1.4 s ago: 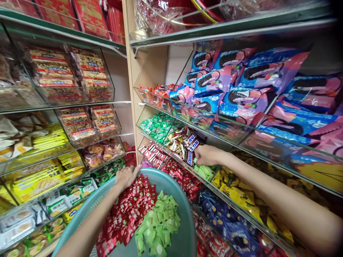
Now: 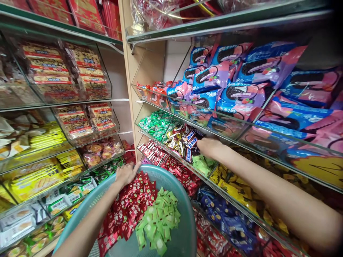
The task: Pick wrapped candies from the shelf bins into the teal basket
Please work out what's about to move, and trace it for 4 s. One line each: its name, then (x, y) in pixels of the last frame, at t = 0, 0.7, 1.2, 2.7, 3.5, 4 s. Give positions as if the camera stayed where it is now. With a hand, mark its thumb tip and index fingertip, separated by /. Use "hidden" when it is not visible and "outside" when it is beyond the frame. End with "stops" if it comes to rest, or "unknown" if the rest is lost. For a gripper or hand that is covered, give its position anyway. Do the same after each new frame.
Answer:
light green wrapped candy: hidden (196, 151) (174, 191) hidden hidden hidden

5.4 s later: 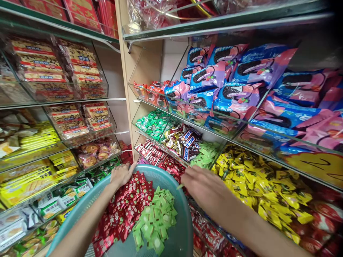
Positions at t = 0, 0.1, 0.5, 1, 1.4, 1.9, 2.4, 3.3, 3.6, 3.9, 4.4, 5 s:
light green wrapped candy: (180, 186) (173, 193) (168, 192) hidden hidden hidden hidden hidden hidden hidden hidden hidden
light green wrapped candy: hidden hidden hidden hidden hidden (194, 163) (169, 193) hidden hidden hidden hidden hidden
right hand: (191, 183)/(184, 186) (183, 190)/(179, 195) (174, 195)/(168, 192) (204, 166)/(197, 160) (200, 163)/(193, 165) (198, 164)/(191, 164) (173, 194)/(168, 192) (204, 158)/(196, 161) (204, 160)/(198, 163) (204, 159)/(198, 162) (195, 171)/(185, 168) (180, 183)/(172, 184)

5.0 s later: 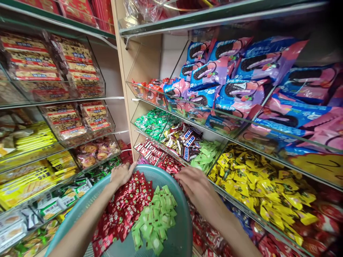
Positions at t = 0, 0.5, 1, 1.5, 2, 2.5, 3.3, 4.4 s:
light green wrapped candy: hidden hidden hidden (194, 165) (157, 194) hidden hidden hidden
right hand: (180, 184)/(172, 185) (201, 161)/(195, 164) (200, 162)/(196, 167) (200, 162)/(197, 166) (161, 197)/(159, 198) (199, 157)/(194, 160) (200, 160)/(195, 163) (169, 195)/(170, 194)

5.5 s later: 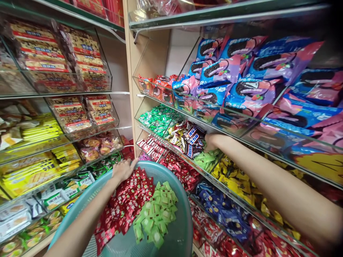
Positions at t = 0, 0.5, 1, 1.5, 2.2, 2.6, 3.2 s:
handful of light green wrapped candies: (210, 151) hidden hidden hidden (155, 184) stops

